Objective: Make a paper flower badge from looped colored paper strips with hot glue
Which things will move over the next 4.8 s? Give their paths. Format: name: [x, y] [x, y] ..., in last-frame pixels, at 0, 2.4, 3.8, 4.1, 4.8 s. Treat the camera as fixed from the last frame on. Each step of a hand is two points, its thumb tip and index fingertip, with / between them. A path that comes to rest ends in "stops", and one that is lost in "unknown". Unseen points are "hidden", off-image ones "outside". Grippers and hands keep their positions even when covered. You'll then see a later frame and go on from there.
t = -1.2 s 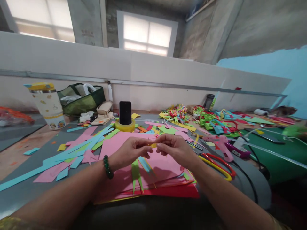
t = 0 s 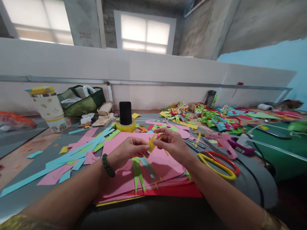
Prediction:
scissors with yellow and red handles: [207, 157] hidden [198, 173] [221, 172] [198, 180]
small yellow paper piece: [152, 144] [152, 145] [152, 150] [156, 154] [155, 154]
left hand: [153, 147]/[151, 151] [156, 146]/[155, 148] [159, 149]/[156, 151] [160, 155]/[157, 157] [158, 153]/[157, 155]

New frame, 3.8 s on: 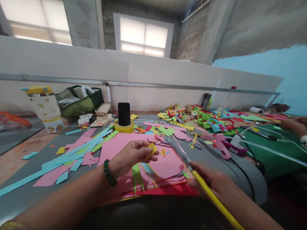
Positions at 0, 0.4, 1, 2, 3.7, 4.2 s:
scissors with yellow and red handles: [194, 172] [216, 171] [195, 178] [207, 158] [203, 156] [203, 156]
pink hot glue gun: [219, 142] [219, 142] [219, 142] [219, 142] hidden [149, 143]
paper flower badge with ribbon tails: [141, 169] [141, 169] [141, 169] [141, 169] [137, 152] [133, 151]
small yellow paper piece: [152, 149] [155, 154] [154, 154] [152, 149] [127, 177] [126, 176]
left hand: [158, 149]/[155, 151] [159, 155]/[156, 157] [157, 153]/[156, 155] [154, 148]/[154, 145] [130, 170]/[127, 174] [129, 170]/[127, 174]
right hand: [189, 176]/[184, 165] [200, 170]/[193, 158] [184, 195]/[182, 162] [208, 159]/[202, 153] unknown

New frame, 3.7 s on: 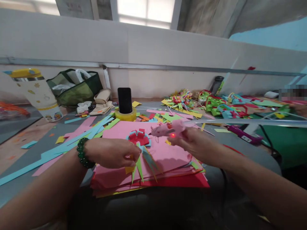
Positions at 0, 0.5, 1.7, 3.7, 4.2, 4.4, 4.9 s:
pink hot glue gun: hidden [156, 132] [157, 133] [235, 131] stops
small yellow paper piece: [130, 169] [129, 168] [130, 168] [142, 141] [143, 139] [142, 137] [141, 126]
left hand: [133, 162]/[129, 167] [132, 162]/[130, 166] [132, 162]/[130, 167] [147, 139]/[142, 143] [145, 140]/[144, 124] [145, 137]/[143, 113] [143, 128]/[139, 132]

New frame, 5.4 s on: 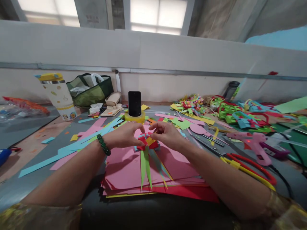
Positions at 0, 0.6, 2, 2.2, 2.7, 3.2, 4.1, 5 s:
small yellow paper piece: [150, 141] [148, 143] [147, 143] [147, 143] [147, 144] [147, 144] [148, 146] [158, 145]
left hand: [145, 144]/[145, 135] [142, 149]/[144, 145] [140, 149]/[142, 144] [139, 149]/[142, 145] [141, 149]/[146, 149] [140, 150]/[142, 149] [139, 150]/[144, 148] [142, 149]/[149, 151]
right hand: [151, 135]/[149, 131] [150, 138]/[148, 135] [152, 138]/[149, 135] [152, 139]/[148, 136] [150, 139]/[148, 137] [156, 142]/[149, 146] [153, 142]/[149, 147] [156, 123]/[161, 127]

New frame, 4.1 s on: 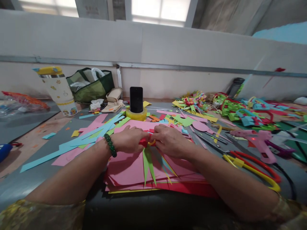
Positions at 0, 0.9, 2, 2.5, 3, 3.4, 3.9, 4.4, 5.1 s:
paper flower badge with ribbon tails: [148, 142] [150, 142] [154, 143] [153, 141] [155, 146] [154, 148] [153, 149] stops
small yellow paper piece: [151, 142] [155, 149] stops
left hand: [142, 147]/[146, 145] [144, 146]/[152, 148] [140, 99]/[143, 116] [150, 131]/[143, 130] [152, 140]/[152, 134] [154, 142]/[146, 141] [140, 121]/[144, 119] [157, 134]/[150, 135] [143, 105]/[146, 107]
right hand: [156, 139]/[151, 144] [159, 119]/[165, 123] [178, 107]/[175, 117] [164, 118]/[164, 121] [153, 130]/[166, 144] [162, 116]/[166, 130] [172, 110]/[175, 116] [177, 108]/[175, 107] [177, 113]/[167, 119]

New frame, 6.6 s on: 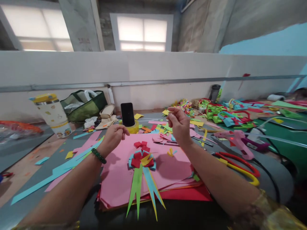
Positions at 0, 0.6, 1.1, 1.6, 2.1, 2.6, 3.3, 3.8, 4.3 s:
scissors with yellow and red handles: [224, 160] [224, 160] [224, 160] [224, 160] [224, 160] [224, 160] [216, 159] [225, 165] [237, 173]
small green paper piece: hidden hidden hidden [157, 114] [139, 125] [139, 131] [141, 134] [142, 137] [147, 139]
left hand: [122, 133]/[128, 137] [128, 127]/[129, 129] [128, 130]/[130, 133] [128, 129]/[129, 131] [136, 127]/[136, 126] [139, 133]/[137, 136] [142, 133]/[136, 136] [144, 137]/[139, 137] [148, 139]/[145, 139]
right hand: [169, 114]/[167, 111] [155, 120]/[158, 120] [156, 125]/[158, 123] [155, 111]/[157, 111] [138, 123]/[139, 125] [139, 130]/[141, 134] [203, 145]/[200, 145] unknown

